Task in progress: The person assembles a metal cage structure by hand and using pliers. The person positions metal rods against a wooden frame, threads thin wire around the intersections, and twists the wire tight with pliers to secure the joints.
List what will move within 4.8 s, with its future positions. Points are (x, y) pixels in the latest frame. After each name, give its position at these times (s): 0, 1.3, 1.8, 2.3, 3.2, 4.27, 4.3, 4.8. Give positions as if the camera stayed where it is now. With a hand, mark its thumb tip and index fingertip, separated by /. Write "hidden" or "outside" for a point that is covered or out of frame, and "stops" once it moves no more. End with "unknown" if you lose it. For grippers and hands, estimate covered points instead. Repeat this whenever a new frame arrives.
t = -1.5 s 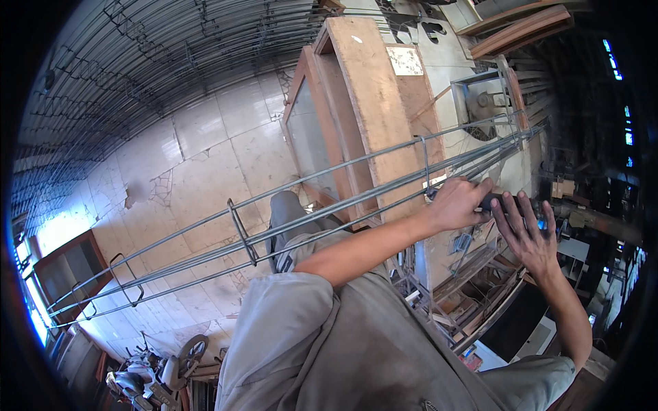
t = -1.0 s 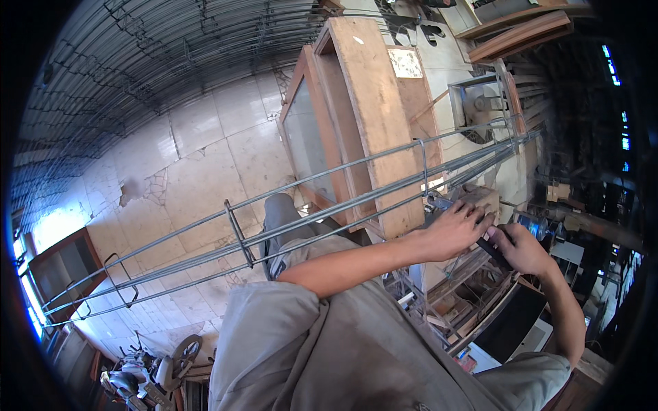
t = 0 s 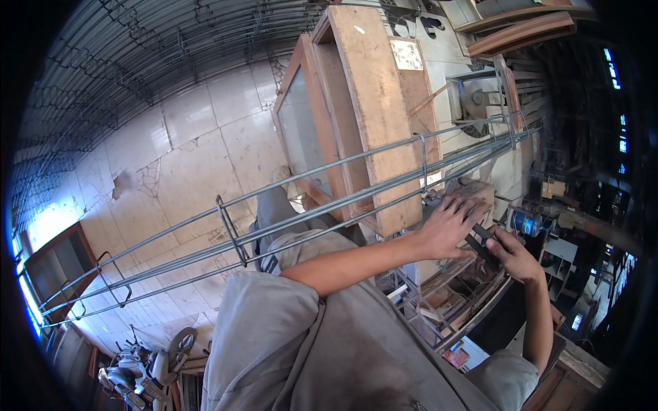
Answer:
pliers with black and orange handles: (480, 244) (474, 238) (478, 255) (475, 240) (468, 264) (418, 175) (419, 176) (416, 183)
left hand: (479, 245)/(484, 199) (453, 231)/(464, 214) (445, 255)/(477, 224) (457, 226)/(471, 213) (468, 254)/(462, 242) (420, 234)/(406, 232) (414, 236)/(401, 235) (406, 260)/(398, 257)
right hand: (489, 239)/(484, 243) (473, 262)/(494, 227) (488, 234)/(472, 264) (482, 257)/(494, 229) (460, 271)/(460, 257) (395, 193)/(404, 181) (395, 195)/(404, 183) (415, 235)/(418, 228)

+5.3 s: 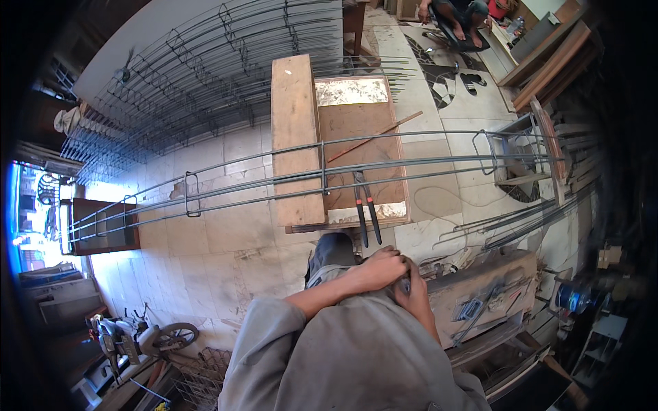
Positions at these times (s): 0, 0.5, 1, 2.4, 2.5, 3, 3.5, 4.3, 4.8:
thin wooden measuring stick: (374, 137) (374, 137) (376, 137) (395, 180) (395, 178) (402, 180) (403, 180) (418, 174) (401, 181)
left hand: (394, 273)/(395, 266) (335, 159)/(342, 144) (313, 159)/(318, 145) (323, 207)/(318, 192) (323, 204)/(320, 188) (320, 202)/(323, 188) (319, 203)/(319, 185) (336, 195)/(338, 180) (330, 204)/(336, 183)
right hand: (397, 279)/(405, 261) (401, 179)/(400, 171) (370, 150)/(362, 139) (394, 190)/(381, 179) (393, 187)/(379, 176) (384, 192)/(372, 182) (383, 192)/(374, 183) (387, 183)/(381, 175) (559, 197)/(546, 197)

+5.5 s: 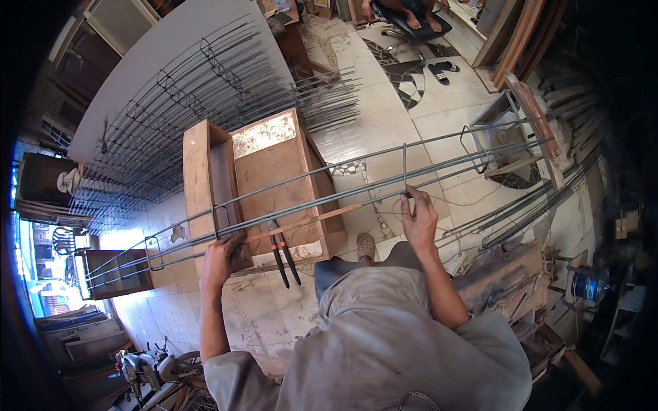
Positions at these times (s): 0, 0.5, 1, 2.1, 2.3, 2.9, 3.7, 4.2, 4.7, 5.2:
rectangular metal stirrup: (405, 170) (401, 168) (359, 182) stops
right hand: (405, 198)/(409, 186) (408, 194)/(416, 176) (367, 213)/(367, 193) (370, 211)/(374, 202) (367, 212)/(372, 204) (371, 195)/(375, 190) (348, 164)/(346, 155) (349, 165)/(351, 154) (378, 214)/(382, 206) (369, 216)/(373, 206)

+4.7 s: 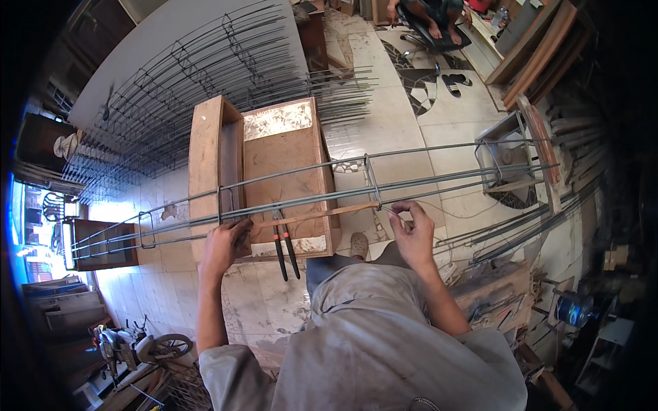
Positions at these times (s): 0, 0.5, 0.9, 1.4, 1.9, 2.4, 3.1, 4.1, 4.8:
thin wooden measuring stick: (315, 214) (317, 210) (316, 208) (306, 216) (306, 220) (293, 221) (278, 219) (202, 242) (273, 230)
left hand: (245, 238)/(248, 223) (244, 242)/(247, 224) (244, 242)/(247, 223) (246, 237)/(249, 222) (248, 236)/(249, 223) (247, 234)/(251, 224) (251, 237)/(253, 222) (247, 258)/(253, 244) (297, 282)/(290, 273)
right hand: (391, 216)/(396, 208) (381, 217)/(385, 207) (382, 212)/(385, 203) (381, 201)/(383, 199) (381, 201)/(385, 203) (382, 201)/(384, 198) (398, 197)/(399, 195) (428, 194)/(424, 186) (443, 219)/(436, 220)

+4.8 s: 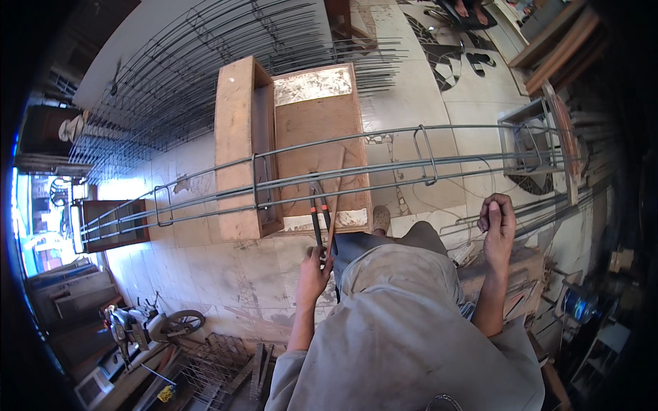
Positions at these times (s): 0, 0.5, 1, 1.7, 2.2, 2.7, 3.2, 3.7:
thin wooden measuring stick: (335, 203) (341, 162) stops
thin tie wire: hidden (458, 216) (433, 228) (452, 212) (444, 224) (424, 224) (421, 215) (412, 200)
left hand: (331, 258)/(323, 248) (343, 213)/(332, 200) (432, 219)/(432, 213) (399, 164)/(404, 129) (417, 207)/(407, 195) (421, 214)/(425, 207) (421, 210)/(416, 206) (408, 190)/(404, 179)
right hand: (494, 200)/(487, 200) (472, 225)/(469, 221) (443, 233)/(434, 234) (463, 223)/(458, 214) (450, 228)/(447, 225) (434, 231)/(425, 235) (422, 221)/(421, 220) (417, 201)/(415, 201)

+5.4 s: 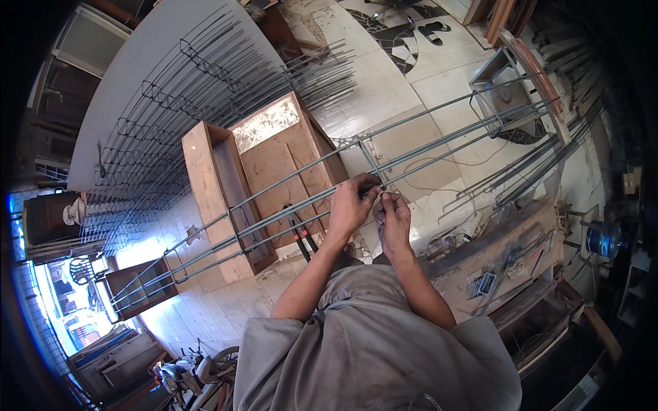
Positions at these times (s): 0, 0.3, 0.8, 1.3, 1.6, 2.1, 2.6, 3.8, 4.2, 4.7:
thin tie wire: (382, 190) (386, 190) (388, 194) (390, 187) (392, 185) (393, 185) (394, 183) (385, 175) stops
left hand: (377, 190)/(374, 182) (378, 189)/(375, 182) (381, 192)/(380, 185) (384, 188)/(384, 182) (386, 192)/(387, 183) (386, 191)/(390, 179) (389, 192)/(391, 181) (384, 185)/(380, 183) stops
right hand: (386, 195)/(382, 198) (388, 197)/(383, 199) (396, 203)/(396, 190) (400, 203)/(394, 184) (400, 203)/(395, 186) (406, 197)/(396, 184) (402, 186)/(396, 171) (393, 175)/(392, 166) (390, 174)/(394, 167) (403, 178)/(395, 168)

